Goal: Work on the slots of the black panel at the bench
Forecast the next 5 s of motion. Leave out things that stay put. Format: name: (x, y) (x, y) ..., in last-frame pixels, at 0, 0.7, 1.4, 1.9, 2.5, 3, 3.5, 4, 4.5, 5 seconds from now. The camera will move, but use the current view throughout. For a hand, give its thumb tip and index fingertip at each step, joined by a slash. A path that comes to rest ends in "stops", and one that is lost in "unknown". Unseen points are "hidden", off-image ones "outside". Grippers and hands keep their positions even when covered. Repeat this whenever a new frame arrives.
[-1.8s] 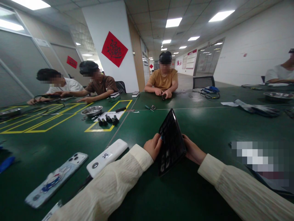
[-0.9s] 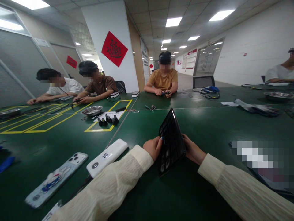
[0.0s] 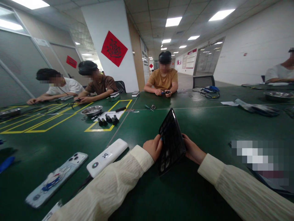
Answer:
glossy black plastic panel: (171, 141) (171, 142) (170, 142) (171, 142) (172, 146) (172, 147) (170, 147) (168, 147) (170, 146) (171, 146)
left hand: (161, 140)/(160, 142) (162, 139)/(162, 146) (162, 144)/(160, 142) (162, 148)/(160, 143) (164, 151)/(162, 145) (164, 147)/(161, 149) (162, 142)/(160, 155) (162, 141)/(162, 147) (162, 143)/(163, 147) (162, 143)/(162, 152)
right hand: (179, 138)/(176, 133) (179, 139)/(176, 134) (176, 144)/(178, 133) stops

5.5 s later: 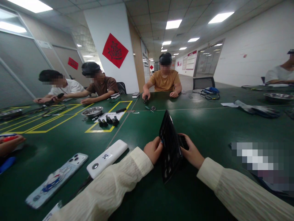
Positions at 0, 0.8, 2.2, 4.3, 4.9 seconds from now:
glossy black plastic panel: (170, 146) (170, 145) (170, 149) (153, 147) (155, 140)
small black plastic housing: (183, 142) (183, 142) (183, 143) (158, 131) (160, 126)
left hand: (162, 142)/(161, 147) (162, 144)/(161, 151) (163, 144)/(160, 155) (132, 127)/(129, 123) (141, 134)/(140, 130)
right hand: (176, 144)/(178, 135) (176, 144)/(179, 135) (177, 146)/(178, 136) (156, 138)/(157, 123) (157, 131)/(160, 122)

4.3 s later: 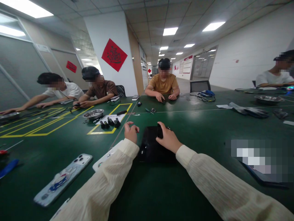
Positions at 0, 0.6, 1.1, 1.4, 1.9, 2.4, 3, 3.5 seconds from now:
glossy black plastic panel: (156, 144) (157, 139) (158, 138) (158, 138) (158, 136) (155, 133) stops
small black plastic housing: (160, 131) (161, 126) (161, 125) (162, 125) (161, 125) (156, 122) stops
left hand: (135, 127)/(132, 124) (144, 134)/(143, 130) (146, 136)/(145, 132) (145, 135)/(141, 130) (153, 140)/(153, 135) (171, 166)/(178, 164) (173, 180)/(178, 179) (175, 182)/(177, 175)
right hand: (158, 138)/(158, 123) (159, 130)/(160, 123) (159, 129)/(159, 120) (161, 130)/(160, 120) (159, 136)/(163, 120) (159, 148)/(160, 123) (146, 153)/(144, 133) (141, 145)/(144, 133)

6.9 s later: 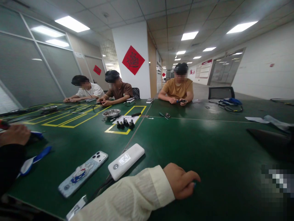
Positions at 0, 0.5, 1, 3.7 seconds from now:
small black plastic housing: (173, 127) (173, 127) (248, 150) (157, 158)
left hand: (193, 187)/(199, 180) (193, 187)/(199, 180) (193, 187)/(199, 183) (198, 199)/(187, 194)

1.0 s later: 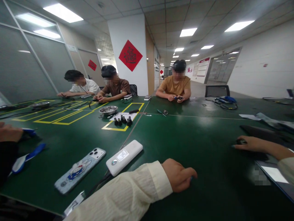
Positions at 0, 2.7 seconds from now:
small black plastic housing: (242, 144) (155, 153)
left hand: (190, 180)/(195, 176) (194, 191)/(184, 187)

